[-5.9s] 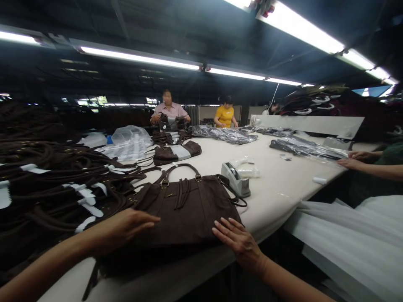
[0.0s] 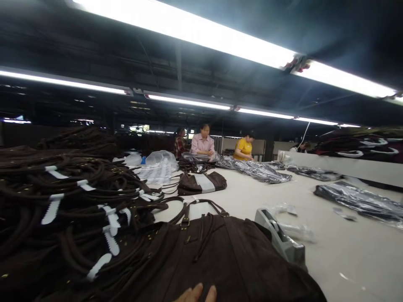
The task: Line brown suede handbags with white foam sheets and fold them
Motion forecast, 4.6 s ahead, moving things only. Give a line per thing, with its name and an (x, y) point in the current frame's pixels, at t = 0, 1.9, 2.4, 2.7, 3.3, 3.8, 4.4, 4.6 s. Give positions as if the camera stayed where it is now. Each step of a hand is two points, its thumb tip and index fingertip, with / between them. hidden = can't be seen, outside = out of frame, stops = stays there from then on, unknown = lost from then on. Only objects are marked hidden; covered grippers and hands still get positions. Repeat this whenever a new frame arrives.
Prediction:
white foam strip: hidden hidden (213, 195) (211, 198) (209, 249) (212, 253) (215, 255) outside

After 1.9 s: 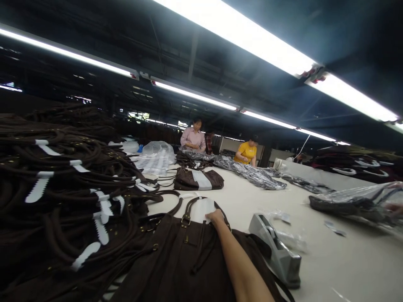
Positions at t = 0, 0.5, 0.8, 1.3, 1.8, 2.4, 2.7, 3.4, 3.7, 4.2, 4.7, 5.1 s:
brown suede handbag: hidden hidden hidden (191, 288) (191, 288) (191, 288) (191, 288) (191, 288) (191, 288) (191, 288) (198, 259) (199, 256)
white foam strip: hidden (211, 194) (210, 196) (204, 248) (207, 253) (210, 255) outside (205, 295) outside (213, 273) (207, 251) (204, 252)

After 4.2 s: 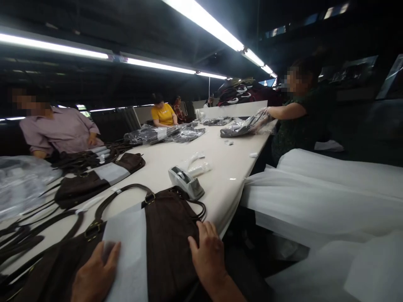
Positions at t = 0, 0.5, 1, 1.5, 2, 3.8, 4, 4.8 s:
brown suede handbag: (135, 256) (128, 248) (127, 246) (128, 244) (131, 241) (128, 251) (127, 247) (125, 246)
white foam strip: (127, 254) (115, 244) (113, 247) (114, 247) (114, 247) (117, 258) (116, 257) (116, 251)
left hand: (118, 242)/(114, 248) (106, 238)/(101, 245) (104, 239)/(100, 248) (103, 239)/(100, 248) (99, 241)/(99, 248) (104, 235)/(102, 242) stops
right hand: (192, 240)/(192, 226) (167, 207)/(168, 204) (183, 217)/(180, 219) (175, 221)/(174, 212) (165, 203)/(167, 198) (170, 208)/(176, 210) (173, 207)/(179, 213) (181, 252)/(177, 238)

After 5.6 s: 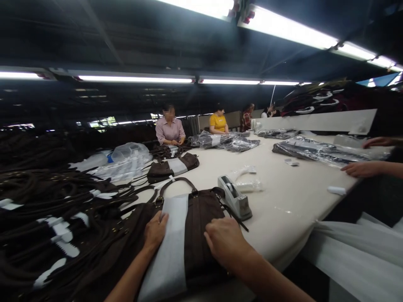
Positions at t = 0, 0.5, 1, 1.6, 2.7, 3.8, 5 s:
right hand: (206, 235)/(207, 240) (184, 211)/(183, 219) (181, 219)/(182, 224) (189, 226)/(188, 230) (185, 234)/(188, 236) (191, 219)/(188, 217) unknown

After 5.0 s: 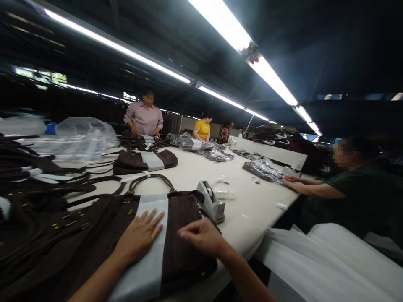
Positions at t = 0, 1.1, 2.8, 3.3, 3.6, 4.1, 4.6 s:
piece of clear tape: hidden (221, 194) (160, 206) (156, 202) (153, 200) stops

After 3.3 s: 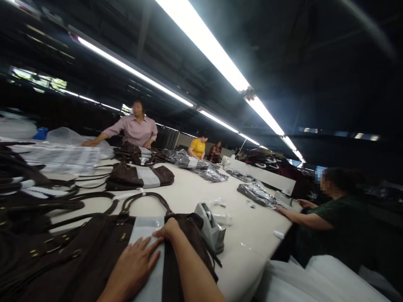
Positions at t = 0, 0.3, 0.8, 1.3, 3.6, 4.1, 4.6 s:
piece of clear tape: hidden hidden hidden (214, 220) (146, 235) (146, 233) (146, 231)

